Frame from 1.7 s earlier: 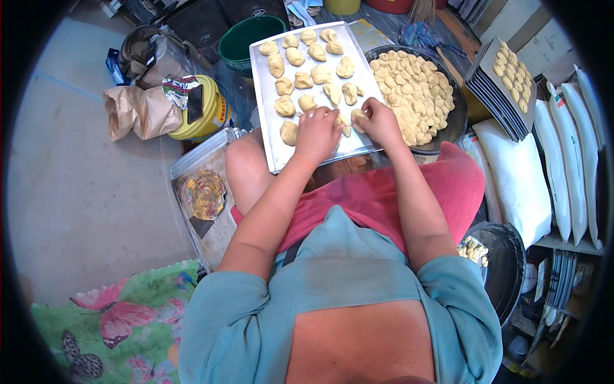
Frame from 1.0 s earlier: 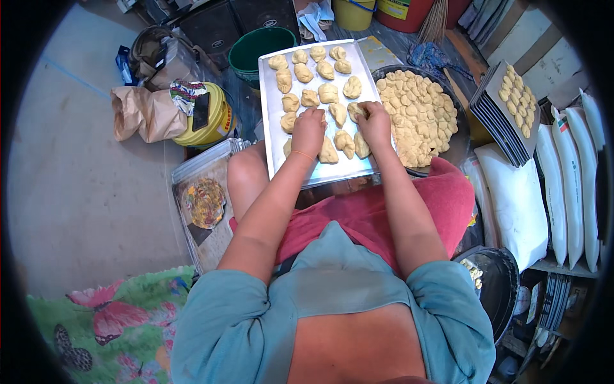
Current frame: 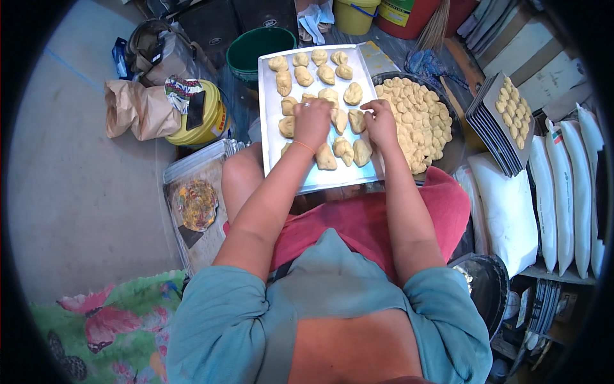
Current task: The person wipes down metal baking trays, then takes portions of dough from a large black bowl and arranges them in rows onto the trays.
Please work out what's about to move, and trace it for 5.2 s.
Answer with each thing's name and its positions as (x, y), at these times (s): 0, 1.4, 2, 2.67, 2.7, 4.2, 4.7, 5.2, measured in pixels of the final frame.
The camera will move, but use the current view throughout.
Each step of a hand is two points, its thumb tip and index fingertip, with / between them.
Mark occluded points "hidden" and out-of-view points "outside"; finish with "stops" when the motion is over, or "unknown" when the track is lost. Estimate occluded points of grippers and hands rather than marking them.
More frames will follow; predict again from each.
left hand: (331, 117)/(333, 107) (303, 111)/(297, 100) (299, 108)/(293, 96) (292, 107)/(291, 96) (292, 108)/(290, 96) (304, 162)/(297, 142) (336, 162)/(335, 148) (344, 130)/(342, 120)
right hand: (366, 114)/(363, 107) (346, 73)/(341, 63) (342, 64)/(341, 51) (331, 74)/(323, 66) (327, 76)/(316, 68) (331, 164)/(333, 138) (357, 154)/(359, 136) (353, 128)/(351, 111)

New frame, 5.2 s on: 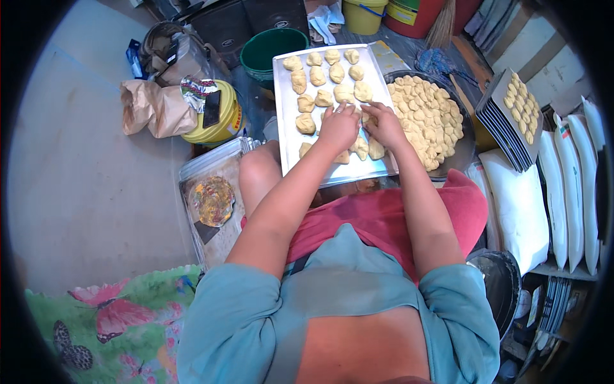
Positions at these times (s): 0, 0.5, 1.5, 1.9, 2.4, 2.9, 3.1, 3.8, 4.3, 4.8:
stained metal baking tray: (217, 208) (217, 208) (217, 208) (217, 208) (219, 224) (193, 212) (185, 207) (219, 205) (200, 202) (188, 216)
round multicolored cloth pad: (212, 202) (212, 202) (212, 202) (212, 202) (212, 202) (212, 202) (212, 202) (212, 202) (197, 210) (155, 188)
left hand: (358, 127)/(356, 117) (270, 137)/(260, 134) (268, 209)/(265, 202) (263, 211)/(258, 204) (257, 215)/(249, 205) (208, 242)/(208, 228) (208, 240)/(210, 233) (262, 321)/(250, 299) (197, 226)/(191, 217) (150, 214)/(154, 208)
right hand: (367, 125)/(365, 108) (302, 134)/(296, 120) (244, 223)/(239, 217) (249, 232)/(246, 223) (247, 231)/(240, 222) (263, 257)/(254, 246) (219, 224)/(222, 216) (207, 183)/(211, 186) (174, 195)/(198, 170) (168, 216)/(165, 171)

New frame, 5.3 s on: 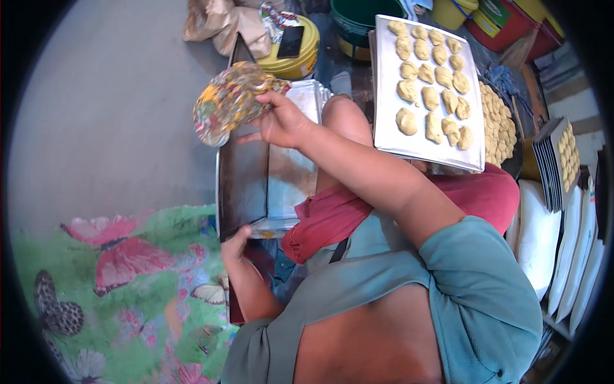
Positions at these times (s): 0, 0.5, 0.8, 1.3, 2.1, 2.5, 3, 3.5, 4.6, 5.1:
stained metal baking tray: (242, 154) (231, 135) (199, 150) (244, 128) (446, 85) (443, 94) (440, 84) (436, 80) (442, 90) (439, 97)
round multicolored cloth pad: (235, 100) (196, 188) (259, 42) (270, 51) (497, 82) (487, 100) (416, 135) (470, 45) (389, 117) (446, 151)
left hand: (233, 229)/(218, 196) (173, 231)/(180, 196) (151, 292)/(144, 243) (159, 259)/(165, 200) (354, 98)/(349, 97) (379, 109)/(370, 109) (371, 99)/(373, 106) (378, 104)/(370, 114) (367, 95)/(363, 96) (365, 92)/(362, 95)
right hand: (257, 98)/(239, 93) (204, 225)/(167, 194) (231, 49)/(243, 39) (251, 47)/(255, 34) (489, 86)/(480, 84) (478, 98)/(483, 98) (409, 146)/(404, 113) (457, 38)/(471, 36) (381, 131)/(390, 99) (427, 152)/(450, 133)

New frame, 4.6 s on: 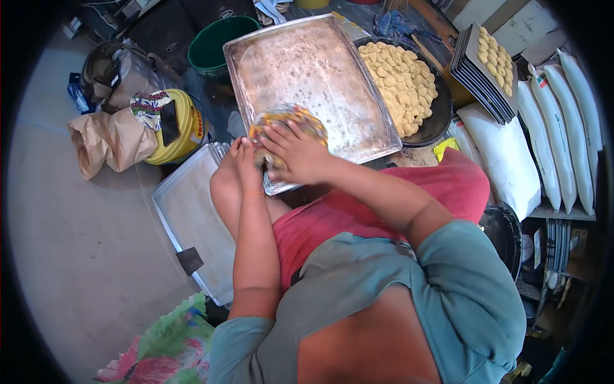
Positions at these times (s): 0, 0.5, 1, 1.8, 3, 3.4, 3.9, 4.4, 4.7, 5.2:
stained metal baking tray: (309, 96) (309, 107) (325, 106) (307, 97) (321, 93) (323, 92) (325, 90) (322, 95) (305, 105) (296, 70)
round multicolored cloth pad: (288, 140) (360, 137) (180, 189) (196, 236) (196, 236) (196, 236) (196, 236) (196, 236) (196, 236) hidden
left hand: (250, 139)/(251, 139) (248, 137)/(249, 137) (164, 218)/(160, 188) (269, 136)/(255, 122) (265, 98)/(262, 95) (267, 96)/(267, 98) (263, 90)/(266, 91) (254, 89)/(260, 89) (248, 88)/(252, 92) (345, 42)/(336, 33)
right hand: (275, 172)/(268, 134) (333, 161)/(347, 127) (176, 193)/(173, 170) (363, 76)/(372, 64) (292, 64)/(299, 42) unknown

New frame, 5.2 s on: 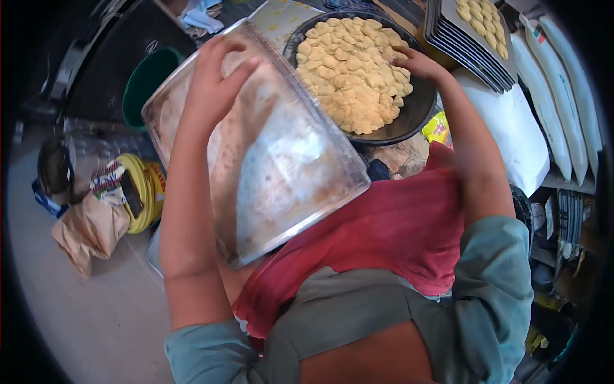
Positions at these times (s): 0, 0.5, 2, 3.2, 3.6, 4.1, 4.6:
left hand: (254, 61)/(241, 50) (334, 52)/(321, 45) (363, 58)/(353, 47) (368, 68)/(362, 69) (373, 78)/(364, 81) (372, 84)/(363, 83) (372, 108)/(368, 91)
right hand: (388, 62)/(394, 48) (396, 68)/(399, 54) (369, 61)/(378, 49) (385, 84)/(384, 76) (380, 96)/(377, 88) (378, 96)/(374, 81) (375, 98)/(377, 83)

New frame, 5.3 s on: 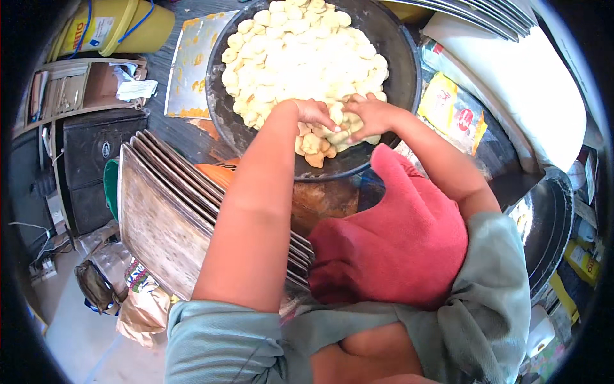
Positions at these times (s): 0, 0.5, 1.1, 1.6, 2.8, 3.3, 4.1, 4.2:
clump of dough portions: (334, 127) (342, 125) (341, 100) (120, 185) (196, 255) stops
dough piece: hidden hidden hidden hidden (159, 235) (136, 227) hidden hidden
dough piece: hidden hidden hidden hidden (166, 236) (131, 227) (132, 212) (133, 213)
dough piece: hidden hidden hidden hidden hidden hidden (134, 189) (128, 201)
left hand: (338, 129)/(325, 111) (335, 149)/(324, 106) (327, 112)/(326, 89) (127, 221)/(114, 175) (157, 238)/(151, 229) (139, 229)/(129, 223) (143, 218)/(134, 212) (143, 218)/(135, 213)
right hand: (352, 136)/(345, 105) (356, 138)/(344, 104) (351, 104)/(341, 76) (136, 190)/(104, 135) (166, 238)/(157, 227) (140, 231)/(132, 220) (140, 200)/(130, 174) (147, 217)/(139, 192)

